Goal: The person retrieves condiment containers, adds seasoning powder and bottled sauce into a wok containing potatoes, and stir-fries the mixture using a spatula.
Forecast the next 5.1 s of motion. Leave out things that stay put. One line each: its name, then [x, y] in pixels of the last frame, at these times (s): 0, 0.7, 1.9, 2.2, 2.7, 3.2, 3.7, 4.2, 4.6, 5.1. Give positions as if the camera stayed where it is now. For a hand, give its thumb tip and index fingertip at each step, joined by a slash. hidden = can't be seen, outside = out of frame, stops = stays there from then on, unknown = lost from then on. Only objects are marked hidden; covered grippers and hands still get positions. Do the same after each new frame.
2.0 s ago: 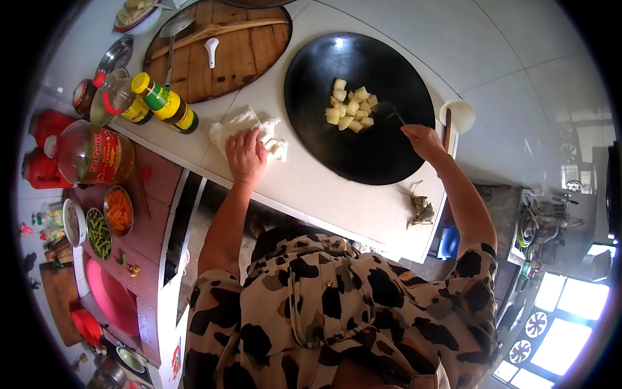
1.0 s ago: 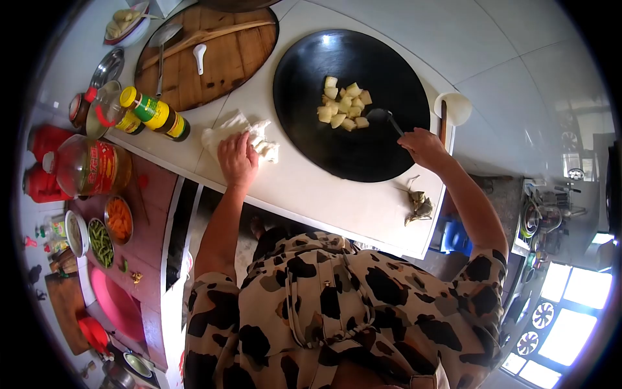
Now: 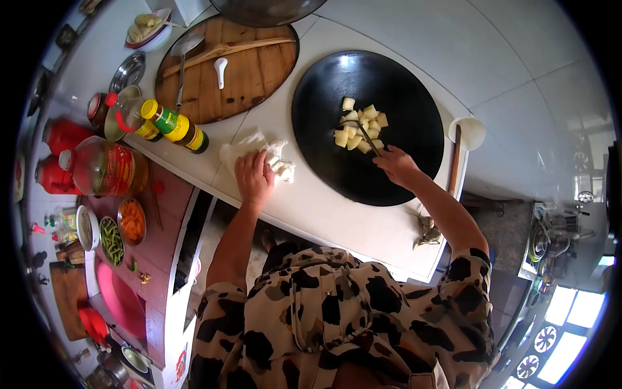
metal spatula: [364, 135] [375, 121] [382, 128] [380, 128] [377, 132] [371, 130] [368, 131] [389, 125] [374, 120] [380, 121]
right hand: [384, 164]/[376, 161] [386, 136]/[382, 133] [396, 148]/[393, 145] [393, 150]/[390, 147] [388, 156]/[383, 153] [382, 155]/[377, 153] [378, 157]/[373, 157] [400, 140]/[396, 139] [388, 137]/[383, 136] [394, 132]/[392, 131]

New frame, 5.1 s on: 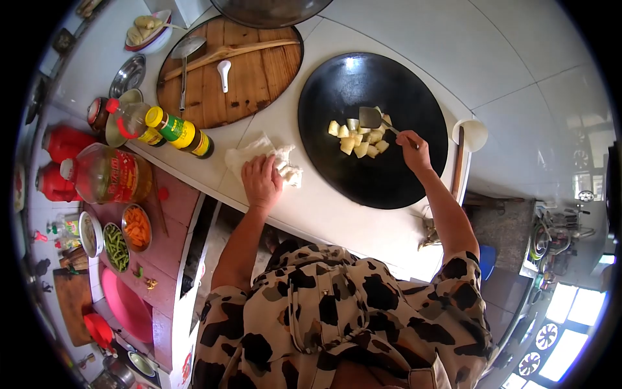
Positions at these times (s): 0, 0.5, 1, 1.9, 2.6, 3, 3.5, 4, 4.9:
metal spatula: [387, 125] [380, 120] [413, 112] [399, 107] [382, 120] [380, 121] [376, 121] [373, 122] [367, 120]
right hand: [400, 137]/[398, 136] [393, 136]/[392, 135] [420, 121]/[418, 120] [409, 120]/[406, 118] [390, 136]/[387, 136] [385, 137]/[383, 137] [381, 141]/[378, 140] [373, 146]/[369, 144] [369, 144]/[365, 142]

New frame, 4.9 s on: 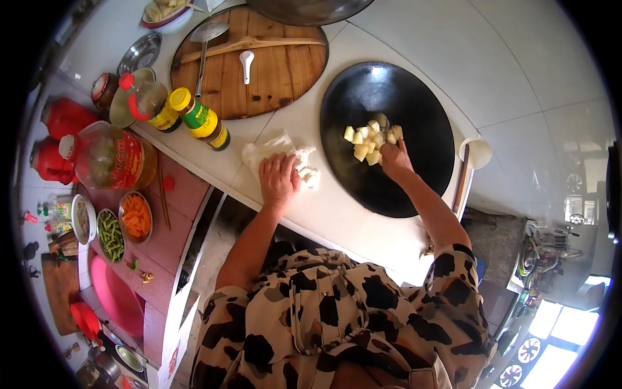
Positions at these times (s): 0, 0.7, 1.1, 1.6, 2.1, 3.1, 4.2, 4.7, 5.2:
metal spatula: [387, 130] [410, 134] [407, 132] [402, 135] [426, 146] [428, 146] [409, 161] [424, 155] [394, 128]
potato chunks: [370, 140] [380, 145] [380, 143] [379, 143] [378, 144] [382, 143] [381, 142] [384, 142] [385, 145]
right hand: [386, 154]/[382, 151] [419, 151]/[416, 150] [414, 151]/[411, 150] [410, 156]/[407, 154] [442, 141]/[439, 142] [431, 152]/[430, 151] [422, 157]/[419, 157] [429, 145]/[427, 148] [416, 121]/[412, 123]

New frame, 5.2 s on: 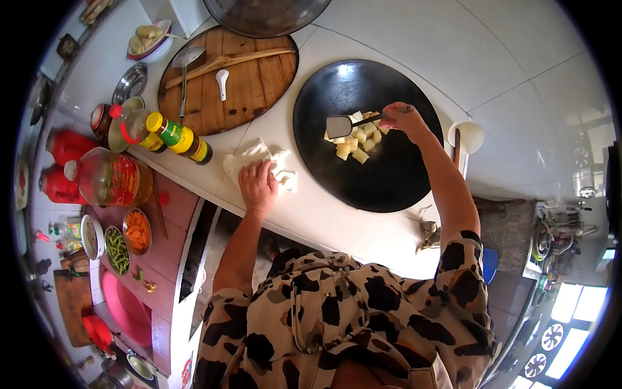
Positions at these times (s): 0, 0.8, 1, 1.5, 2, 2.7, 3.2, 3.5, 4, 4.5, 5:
metal spatula: [365, 121] [366, 124] [369, 139] [384, 162] [396, 115] [375, 130] [404, 138] [412, 155] [391, 213] [386, 224] [386, 224]
left hand: [271, 174]/[269, 162] [270, 174]/[269, 160] [271, 174]/[270, 161] [271, 175]/[269, 161] [270, 175]/[269, 162] [270, 175]/[269, 161] [271, 175]/[270, 162] [271, 178]/[269, 164] [267, 176]/[266, 169] [262, 188]/[256, 185] [136, 222]/[135, 220]
right hand: [386, 110]/[384, 112] [383, 115]/[380, 117] [385, 121]/[383, 124] [392, 164]/[389, 166] [391, 132]/[390, 131] [380, 158]/[376, 152] [424, 143]/[422, 142] [429, 162]/[426, 160] [391, 246]/[393, 236] [375, 228]/[377, 215] [293, 233]/[292, 217]

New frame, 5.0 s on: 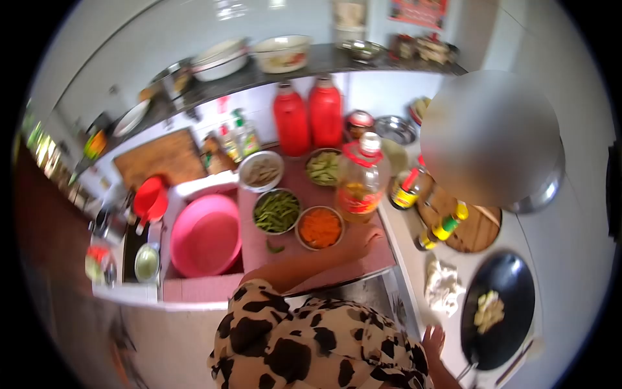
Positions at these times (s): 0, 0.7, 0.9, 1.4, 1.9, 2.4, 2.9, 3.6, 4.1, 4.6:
left hand: [378, 240]/[378, 238] [357, 381]/[358, 379] outside outside unknown
right hand: [418, 338]/[430, 328] [374, 381]/[383, 378] outside outside unknown

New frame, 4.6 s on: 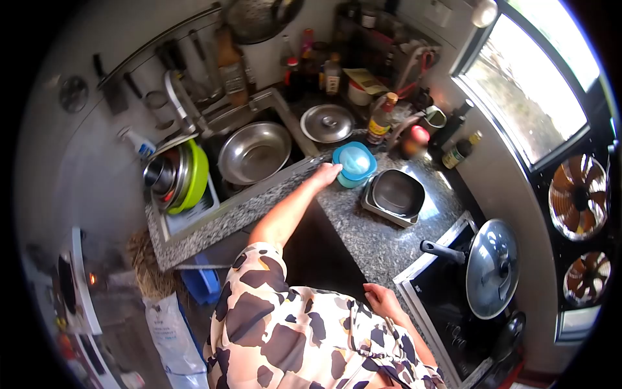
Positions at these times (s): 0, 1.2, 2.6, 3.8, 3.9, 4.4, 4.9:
teal seasoning container with hinged lid: [354, 163] outside hidden hidden hidden hidden [65, 333]
left hand: [341, 166]/[338, 174] outside unknown
right hand: [368, 295]/[366, 286] outside outside unknown

